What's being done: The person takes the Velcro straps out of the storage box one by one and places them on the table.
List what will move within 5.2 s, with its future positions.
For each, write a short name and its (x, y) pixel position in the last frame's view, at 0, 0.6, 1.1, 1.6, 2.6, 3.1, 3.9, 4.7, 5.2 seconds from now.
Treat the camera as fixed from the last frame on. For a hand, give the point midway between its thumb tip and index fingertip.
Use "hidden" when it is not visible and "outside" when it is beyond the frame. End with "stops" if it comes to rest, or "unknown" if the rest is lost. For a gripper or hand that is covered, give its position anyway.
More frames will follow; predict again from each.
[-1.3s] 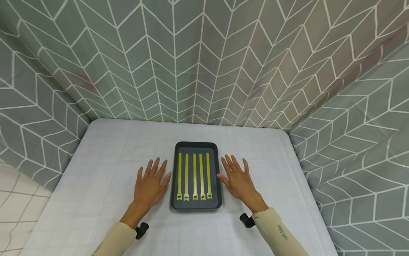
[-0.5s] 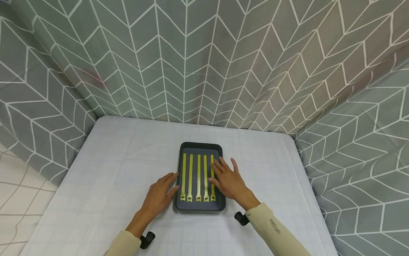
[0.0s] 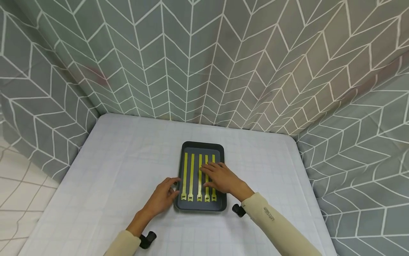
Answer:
yellow Velcro strap: (185, 176) (185, 176) (184, 176) (184, 176) (187, 171) (192, 164) (221, 157) (252, 171) (256, 177)
right hand: (200, 179) (187, 176) (182, 177) (182, 182) (183, 175) (189, 168) (217, 158) (248, 166) (255, 174)

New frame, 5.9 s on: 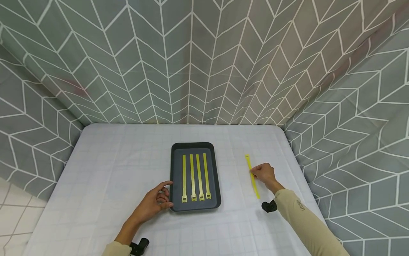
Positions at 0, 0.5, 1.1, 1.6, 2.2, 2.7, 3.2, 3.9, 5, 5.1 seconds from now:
right hand: (252, 173) (253, 174) (250, 168) (239, 164) (223, 161) (210, 161) (196, 170) (181, 179) (178, 184) (178, 184)

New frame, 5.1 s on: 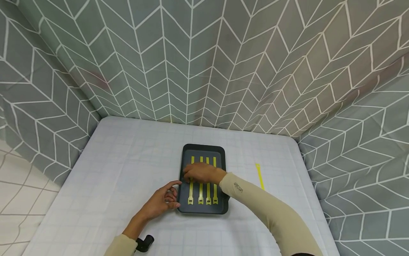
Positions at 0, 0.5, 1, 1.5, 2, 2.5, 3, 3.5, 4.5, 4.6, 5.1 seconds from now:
yellow Velcro strap: (192, 181) (191, 180) (191, 179) (192, 173) (196, 169) (209, 164) (224, 166) (233, 169) (251, 181) (252, 182) (254, 184)
right hand: (188, 185) (187, 184) (186, 183) (188, 177) (192, 172) (206, 165) (220, 165) (231, 166) (250, 178) (252, 180) (253, 182)

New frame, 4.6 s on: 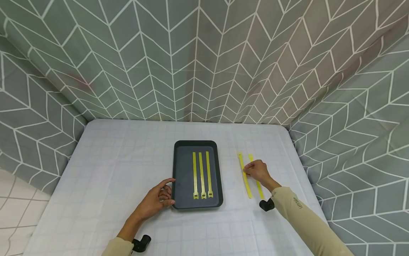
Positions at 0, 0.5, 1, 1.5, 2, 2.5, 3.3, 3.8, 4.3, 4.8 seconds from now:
right hand: (244, 171) (245, 173) (247, 174) (247, 175) (246, 171) (240, 166) (223, 161) (211, 162) (198, 171) (191, 176)

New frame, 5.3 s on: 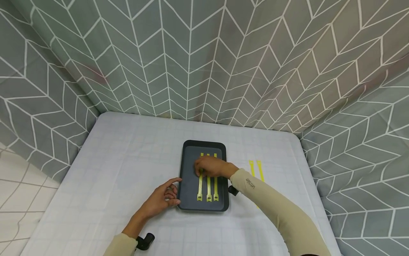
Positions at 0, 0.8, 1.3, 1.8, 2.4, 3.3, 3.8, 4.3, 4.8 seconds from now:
yellow Velcro strap: (201, 176) (197, 176) (195, 173) (198, 167) (211, 161) (228, 163) (237, 171) (241, 177) (245, 181)
right hand: (199, 178) (194, 176) (193, 173) (195, 170) (207, 162) (225, 161) (236, 169) (242, 176) (246, 180)

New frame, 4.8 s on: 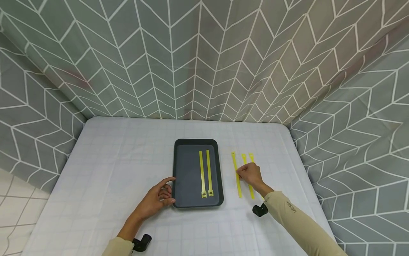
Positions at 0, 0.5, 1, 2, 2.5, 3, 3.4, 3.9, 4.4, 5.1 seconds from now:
right hand: (238, 174) (240, 175) (240, 175) (235, 165) (220, 165) (206, 172) (200, 175) (197, 180) stops

